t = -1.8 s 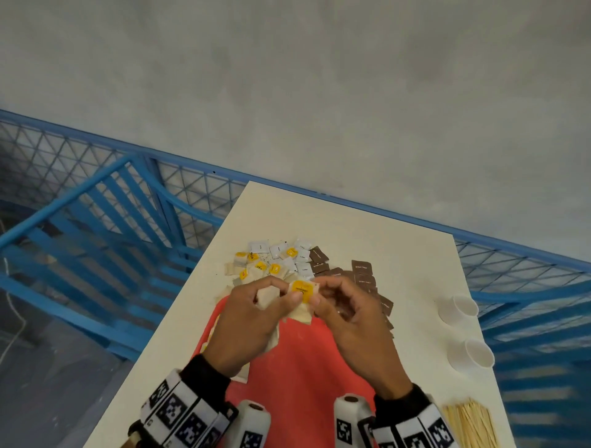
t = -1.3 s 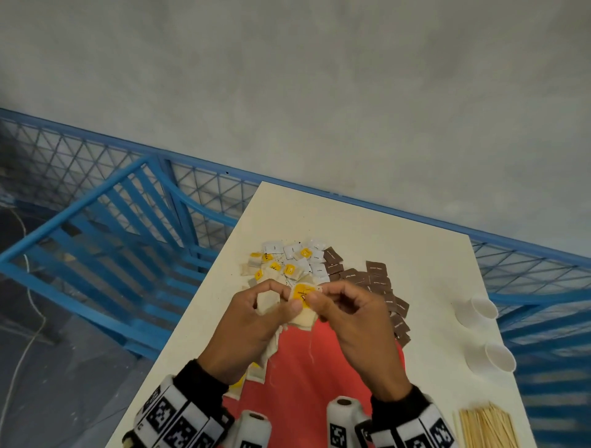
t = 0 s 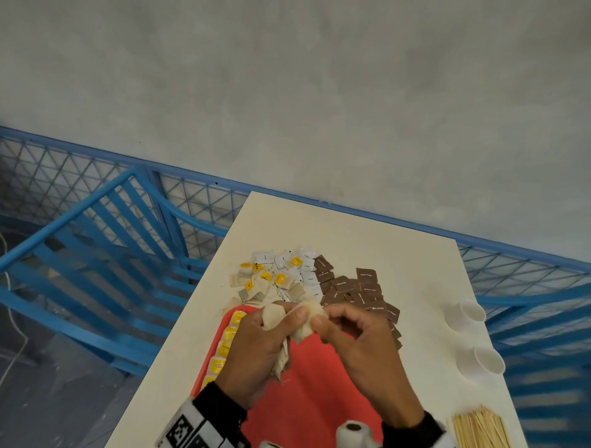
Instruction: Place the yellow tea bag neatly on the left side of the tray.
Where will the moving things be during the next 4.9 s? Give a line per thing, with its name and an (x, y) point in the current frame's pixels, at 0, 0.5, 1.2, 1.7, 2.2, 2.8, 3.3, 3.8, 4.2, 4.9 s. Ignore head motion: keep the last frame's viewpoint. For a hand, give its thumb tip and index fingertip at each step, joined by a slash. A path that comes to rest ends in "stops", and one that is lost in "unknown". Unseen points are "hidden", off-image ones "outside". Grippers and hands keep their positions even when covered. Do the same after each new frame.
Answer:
tea bag with yellow tag: (307, 319) (296, 326) (274, 323) (247, 397) (239, 401) stops
tea bag with yellow tag: hidden hidden hidden hidden hidden (294, 320) (270, 354) (215, 408) (197, 415) (200, 415)
bunch of beige tea bags: (275, 325) (259, 313) (234, 315) (168, 347) (172, 346) (245, 344) (238, 344) (142, 418) (121, 415) (182, 380)
left hand: (304, 312)/(307, 319) (298, 309)/(292, 310) (267, 313)/(265, 314) (195, 338)/(197, 342) (200, 343)/(202, 341) (281, 347)/(274, 341) (272, 343)/(269, 346) (163, 422)/(162, 418) (144, 413)/(141, 416) (179, 328)/(207, 346)
right hand: (315, 320)/(314, 317) (304, 312)/(303, 311) (273, 326)/(276, 335) (243, 409)/(251, 410) (244, 382)/(259, 384) (303, 307)/(304, 313) (269, 340)/(269, 339) (217, 398)/(218, 408) (210, 403)/(198, 415) (175, 372)/(196, 389)

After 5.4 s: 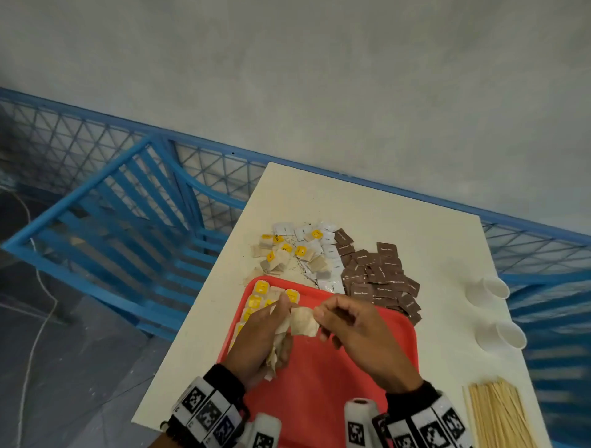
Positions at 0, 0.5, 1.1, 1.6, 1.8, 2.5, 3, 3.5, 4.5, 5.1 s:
plain beige tea bag: (304, 321) (325, 318) (285, 303) (263, 328) (258, 342) (246, 383) (245, 380) hidden hidden (247, 380)
plain beige tea bag: hidden hidden hidden hidden hidden hidden hidden hidden (336, 310) (302, 299)
bunch of beige tea bags: (276, 342) (290, 332) (261, 302) (230, 324) (201, 342) (185, 350) (203, 357) (241, 330) (304, 310) (269, 299)
left hand: (286, 294)/(306, 316) (324, 313)/(322, 325) (289, 304)/(297, 291) (259, 330)/(252, 333) (225, 347)/(223, 348) (206, 351)/(205, 358) (225, 350)/(224, 369) (237, 287)/(263, 306) (332, 317)/(322, 318) (300, 300)/(295, 309)
right hand: (314, 311)/(315, 323) (336, 327)/(315, 297) (295, 302)/(293, 302) (258, 314)/(260, 318) (253, 350)/(258, 358) (247, 368)/(254, 359) (240, 401)/(236, 391) (226, 377)/(253, 356) (338, 306)/(335, 305) (299, 297)/(299, 292)

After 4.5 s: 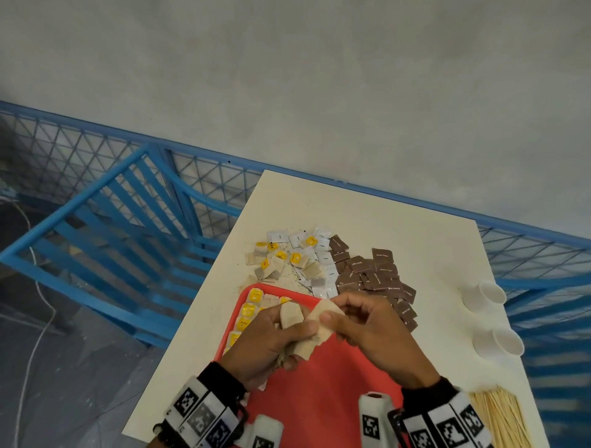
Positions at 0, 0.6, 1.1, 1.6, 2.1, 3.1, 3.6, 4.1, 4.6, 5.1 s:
plain beige tea bag: (323, 319) (289, 308) (276, 352) (260, 393) stops
plain beige tea bag: hidden hidden hidden hidden hidden (300, 334) (306, 322) (271, 319) (247, 314) (214, 419)
bunch of beige tea bags: (292, 319) (256, 308) (225, 346) (218, 397) (219, 383) (276, 319) (279, 314) (245, 313) (218, 320) (152, 357)
left hand: (320, 326)/(311, 326) (287, 309)/(283, 318) (249, 351)/(249, 352) (229, 412)/(239, 389) (236, 380)/(240, 373) (299, 322)/(299, 310) (300, 316)/(299, 317) (269, 318)/(263, 320) (241, 320)/(239, 326) (172, 350)/(175, 355)
right hand: (325, 315)/(322, 313) (286, 306)/(285, 300) (275, 351)/(284, 366) (259, 399)/(271, 394) (260, 388)/(279, 384) (298, 363)/(300, 329) (300, 330)/(300, 338) (279, 314)/(279, 317) (242, 316)/(243, 312) (221, 411)/(219, 413)

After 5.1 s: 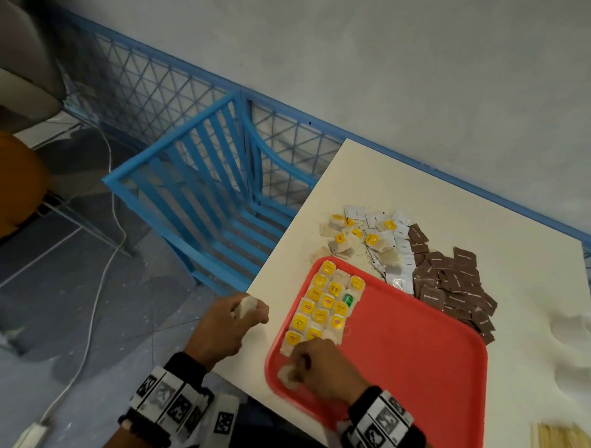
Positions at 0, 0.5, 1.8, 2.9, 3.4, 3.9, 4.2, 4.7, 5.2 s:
plain beige tea bag: (288, 376) (282, 359) hidden (285, 362) (285, 362) (285, 362) (285, 362) (285, 362) hidden
plain beige tea bag: hidden hidden (374, 334) (378, 293) (320, 355) (301, 369) (299, 370) (343, 382) (343, 382)
bunch of beige tea bags: (246, 307) (245, 312) (335, 350) hidden hidden hidden hidden (285, 329) (356, 356)
left hand: (264, 305)/(266, 311) (263, 313)/(265, 318) (365, 321)/(360, 320) (363, 294)/(356, 303) (296, 338)/(296, 344) (282, 372)/(283, 376) (284, 374)/(283, 378) (290, 280)/(320, 304) (378, 307)/(390, 335)
right hand: (296, 371)/(294, 372) (289, 356)/(295, 351) (383, 323)/(376, 316) (379, 310)/(378, 311) (327, 360)/(334, 370) (302, 381)/(319, 381) (307, 389)/(300, 394) (328, 350)/(330, 347) (373, 355)/(372, 355)

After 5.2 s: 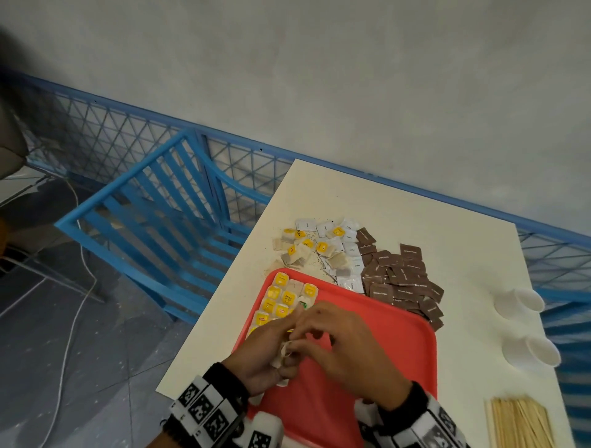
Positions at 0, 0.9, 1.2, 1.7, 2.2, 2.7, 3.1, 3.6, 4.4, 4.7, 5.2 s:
tea bag with yellow tag: hidden (300, 324) (312, 327) (339, 308) (335, 305) (308, 293) (279, 375) (273, 391) stops
tea bag with yellow tag: hidden hidden hidden hidden hidden hidden hidden hidden (239, 342) (277, 329) (323, 311)
bunch of beige tea bags: (284, 351) (291, 342) (299, 343) (304, 330) hidden hidden hidden hidden hidden hidden hidden
left hand: (301, 302)/(315, 327) (295, 293)/(316, 302) (299, 293)/(319, 301) (336, 299)/(331, 307) (338, 307)/(333, 306) (317, 297)/(315, 291) (274, 380)/(263, 385) (260, 402)/(251, 398) (224, 294)/(265, 316) (248, 279)/(296, 299) (329, 309)/(330, 306)
right hand: (290, 345)/(290, 345) (309, 312)/(321, 317) (301, 327)/(314, 324) (332, 300)/(331, 294) (324, 298)/(327, 282) (308, 289)/(311, 291) (288, 361)/(290, 373) (283, 377)/(284, 383) (287, 347)/(282, 353) (265, 360)/(273, 336) (323, 317)/(341, 327)

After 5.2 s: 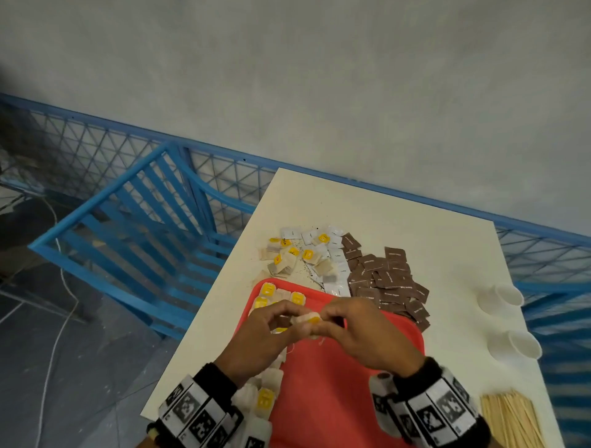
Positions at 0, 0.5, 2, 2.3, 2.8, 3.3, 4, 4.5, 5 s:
tea bag with yellow tag: (307, 321) (318, 301) hidden hidden hidden hidden hidden hidden hidden
bunch of tea bags with yellow tags: hidden (281, 264) (281, 264) (281, 264) (278, 265) (295, 266) (296, 308) (301, 331) (307, 331)
tea bag with yellow tag: hidden hidden hidden hidden hidden (302, 254) (301, 287) (298, 307) (321, 297)
left hand: (312, 318)/(314, 315) (323, 304)/(321, 296) (229, 338)/(230, 343) (239, 323)/(237, 330) (252, 268)/(248, 272) (266, 263)/(260, 265) (301, 286)/(320, 285) (311, 285)/(329, 293) (326, 294)/(334, 305)
right hand: (307, 326)/(327, 335) (317, 294)/(323, 298) (267, 288)/(273, 285) (274, 276)/(273, 282) (276, 264)/(282, 258) (299, 258)/(306, 262) (295, 293)/(302, 291) (298, 303)/(297, 303) (376, 217)/(364, 222)

